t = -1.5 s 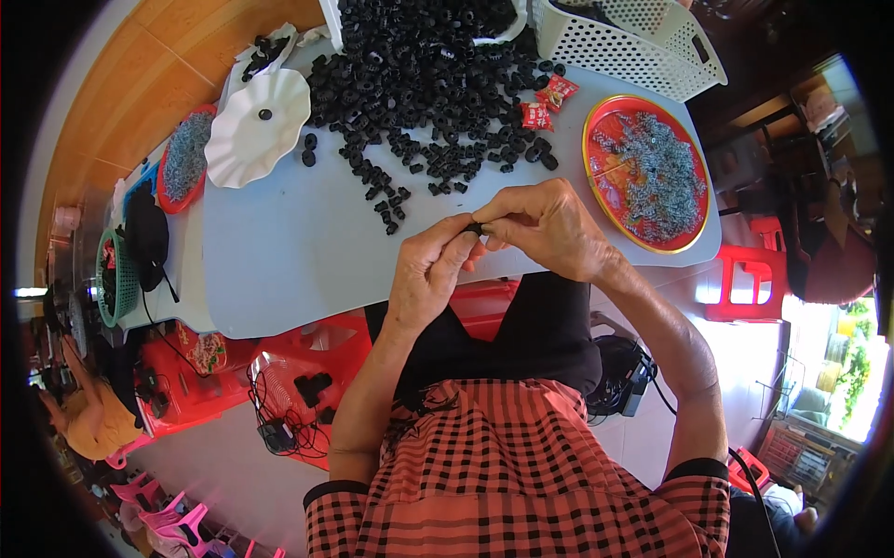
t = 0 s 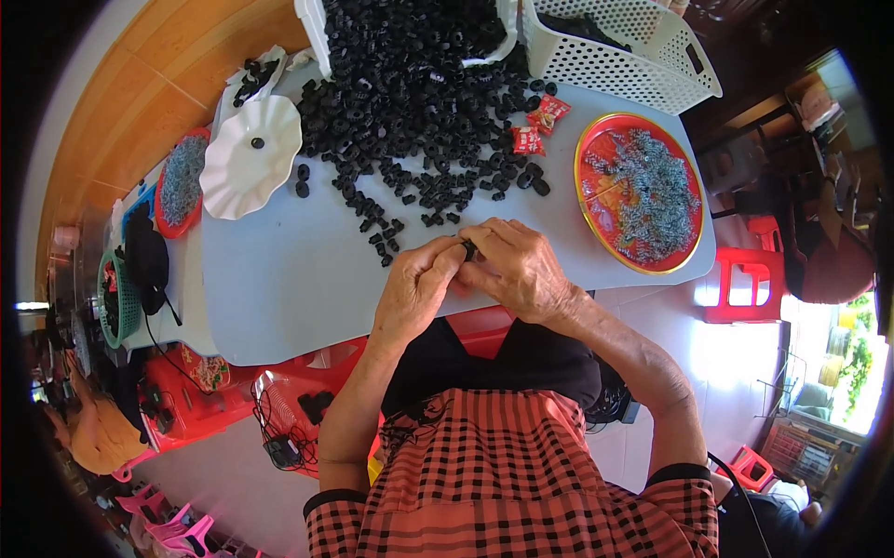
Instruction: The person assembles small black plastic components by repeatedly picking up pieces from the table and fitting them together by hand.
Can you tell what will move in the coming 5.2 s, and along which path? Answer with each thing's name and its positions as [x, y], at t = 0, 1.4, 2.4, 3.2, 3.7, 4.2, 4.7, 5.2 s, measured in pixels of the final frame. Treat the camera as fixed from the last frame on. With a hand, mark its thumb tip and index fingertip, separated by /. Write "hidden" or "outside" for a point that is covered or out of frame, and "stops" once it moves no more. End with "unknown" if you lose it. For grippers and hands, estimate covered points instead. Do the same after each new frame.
black oval plastic shell: hidden hidden [434, 258] [475, 255] [478, 254] [478, 254] [455, 262] [435, 277]
left hand: [455, 246]/[467, 253] [434, 256]/[441, 253] [411, 254]/[421, 253] [474, 260]/[480, 246] [478, 261]/[482, 246] [476, 261]/[486, 247] [458, 270]/[468, 252] [434, 282]/[447, 263]
right hand: [466, 273]/[464, 235] [401, 198]/[393, 191] [444, 270]/[437, 255] [607, 216]/[607, 209] [590, 186]/[587, 180] [514, 246]/[509, 238] [480, 263]/[467, 253] [447, 268]/[435, 264]

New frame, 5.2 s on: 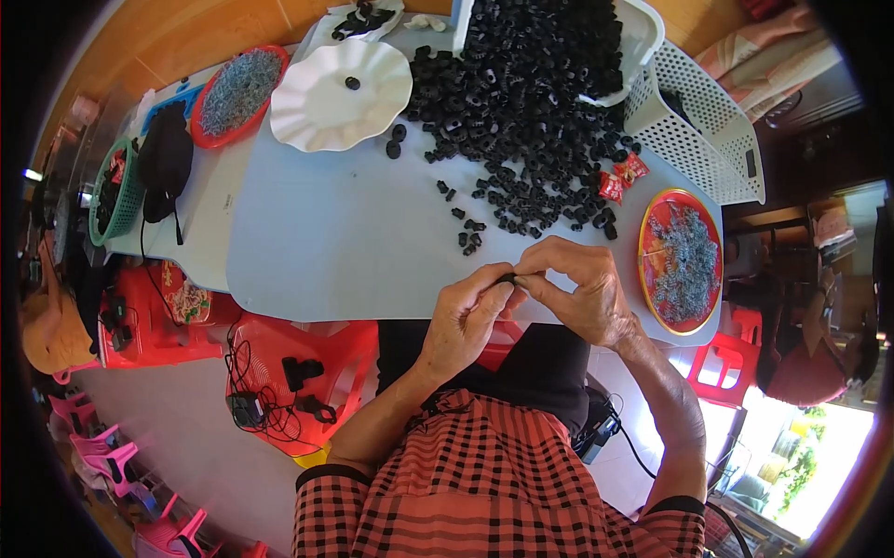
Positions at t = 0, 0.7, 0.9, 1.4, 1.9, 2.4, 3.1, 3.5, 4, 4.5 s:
black oval plastic shell: [506, 279] [485, 269] [484, 267] [481, 268] [490, 261] [524, 271] [527, 268] [527, 270] [535, 265] [539, 261]
small black plastic insert: [441, 186] [441, 186] [441, 186] [473, 219] [507, 257] [530, 270] hidden hidden hidden hidden
left hand: [506, 284]/[518, 270] [481, 276]/[496, 274] [481, 275]/[497, 268] [480, 275]/[494, 267] [488, 267]/[502, 258] [523, 274]/[527, 263] [527, 272]/[529, 263] [527, 272]/[528, 264] [532, 270]/[530, 257] [533, 258]/[537, 263]
right hand: [528, 275]/[520, 268] [461, 190]/[460, 183] [458, 182]/[461, 180] [432, 201]/[418, 190] [519, 259]/[500, 249] [542, 272]/[533, 258] [544, 269]/[533, 260] [543, 272]/[535, 265] [543, 274]/[539, 255] [526, 283]/[544, 246]

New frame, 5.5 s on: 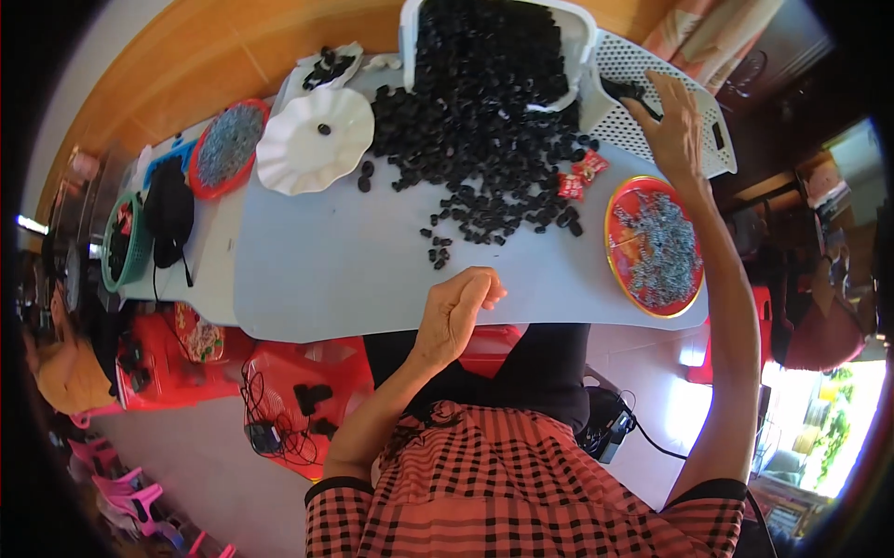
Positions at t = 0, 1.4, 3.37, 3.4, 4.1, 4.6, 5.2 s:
tiny metal spring: hidden hidden hidden hidden hidden [527, 266] [498, 259]
left hand: [480, 277]/[498, 292] [484, 286]/[492, 287] [506, 277]/[510, 259] [507, 277]/[511, 258] [524, 279]/[526, 262] [515, 288]/[518, 272] [499, 284]/[500, 272]
right hand: [627, 99]/[639, 77] [468, 206]/[450, 199] [633, 233]/[632, 227] [631, 235]/[630, 228] [616, 262]/[615, 253] [537, 267]/[531, 254] [508, 263]/[503, 252]

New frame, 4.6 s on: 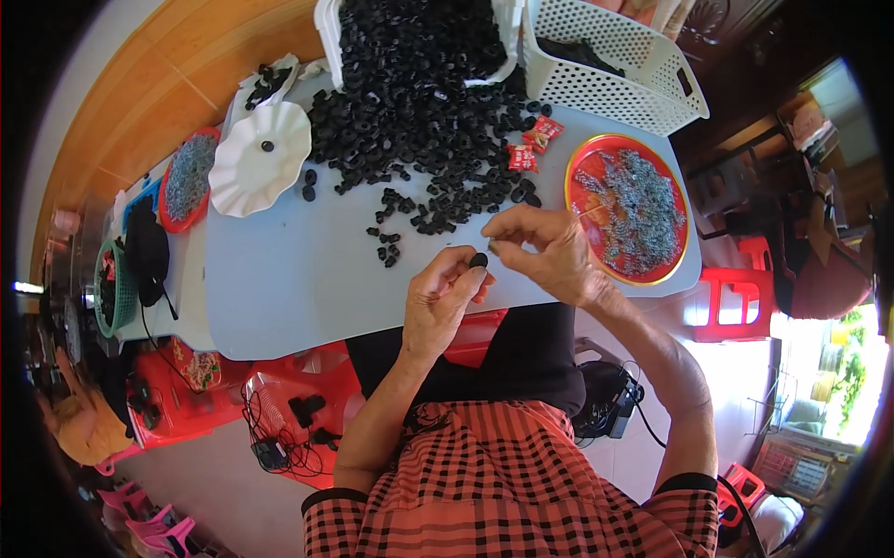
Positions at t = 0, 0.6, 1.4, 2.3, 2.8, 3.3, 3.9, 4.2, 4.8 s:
black oval plastic shell: [478, 261] [455, 260] [451, 273] [446, 272] [452, 271] [447, 263] [461, 276] [462, 276] [451, 271]
tiny metal spring: [489, 247] [457, 243] [453, 263] hidden hidden hidden hidden hidden hidden
left hand: [479, 272]/[482, 255] [459, 270]/[462, 257] [450, 285]/[450, 267] [451, 283]/[447, 269] [457, 279]/[455, 267] [454, 275]/[454, 257] [461, 289]/[461, 269] [465, 289]/[463, 270] [458, 281]/[454, 265]
right hand: [499, 247]/[492, 233] [468, 247]/[461, 235] [464, 265]/[454, 255] [466, 268]/[448, 257] [465, 274]/[456, 264] [460, 258]/[450, 251] [416, 207]/[404, 200] [424, 204]/[410, 195] [468, 242]/[455, 229]

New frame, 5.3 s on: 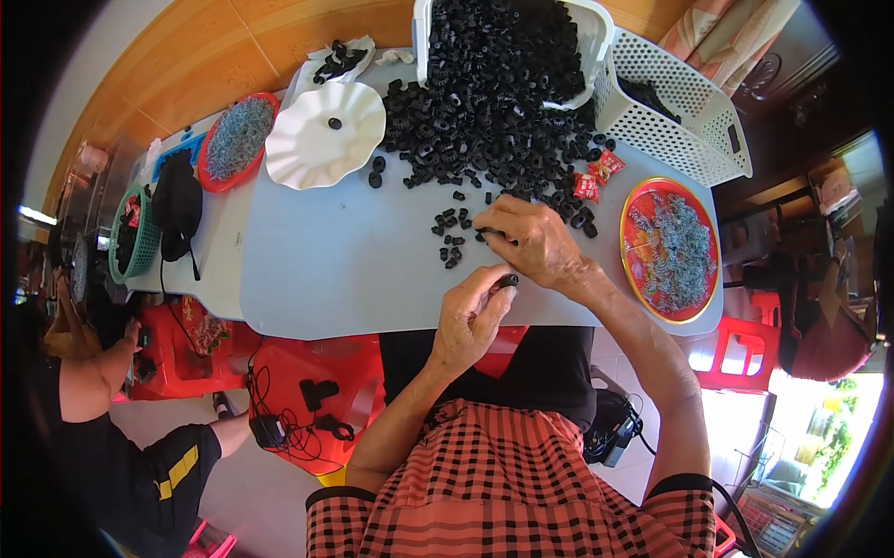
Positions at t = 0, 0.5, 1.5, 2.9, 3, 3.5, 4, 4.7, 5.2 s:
black oval plastic shell: [508, 280] [510, 282] [510, 283] [515, 286] [512, 286] [508, 293] [469, 255] [488, 283] [497, 297]
left hand: [510, 291]/[509, 275] [513, 294]/[512, 277] [513, 295]/[513, 278] [514, 297]/[515, 281] [513, 297]/[515, 282] [512, 303]/[510, 285] [471, 264]/[467, 251] [492, 293]/[489, 275] [498, 309]/[497, 289]
right hand: [496, 228]/[488, 218] [487, 181]/[479, 173] [503, 218]/[495, 210] [497, 229]/[482, 220] [506, 233]/[493, 222] [511, 271]/[506, 255] [507, 272]/[503, 258] [519, 252]/[513, 235] [520, 256]/[515, 242]

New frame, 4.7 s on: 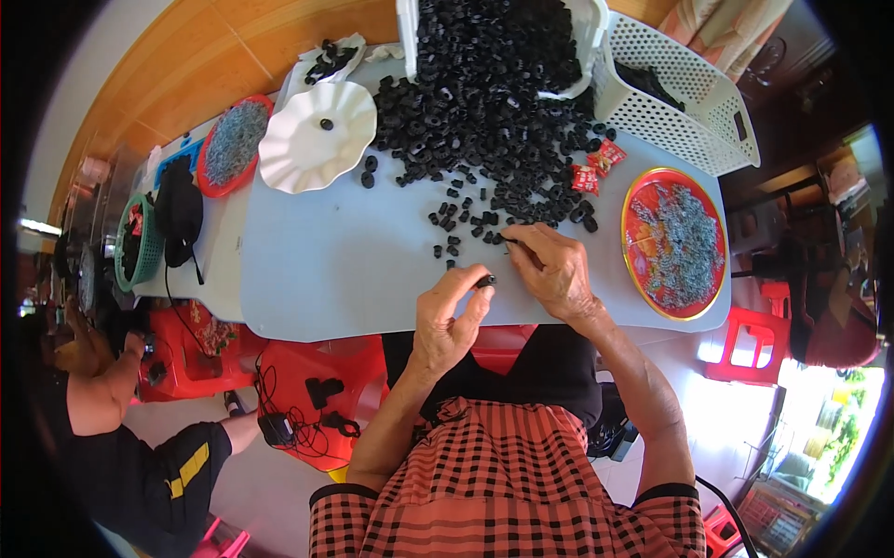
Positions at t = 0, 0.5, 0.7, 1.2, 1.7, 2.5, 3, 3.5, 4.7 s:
black oval plastic shell: [485, 280] [493, 295] [491, 310] [476, 306] [489, 276] [498, 267] [497, 267] [500, 266] [507, 261]
left hand: [489, 291]/[485, 272] [495, 307]/[493, 287] [492, 318]/[491, 297] [476, 314]/[479, 293] [492, 286]/[495, 269] [499, 275]/[505, 259] [498, 273]/[505, 258] [500, 272]/[509, 258] [507, 268]/[513, 257]
right hand: [516, 248]/[510, 231] [517, 252]/[511, 238] [502, 260]/[494, 247] [473, 284]/[471, 268] [516, 269]/[506, 259] [519, 262]/[502, 253] [518, 263]/[503, 259] [520, 265]/[506, 258] [523, 261]/[512, 253]

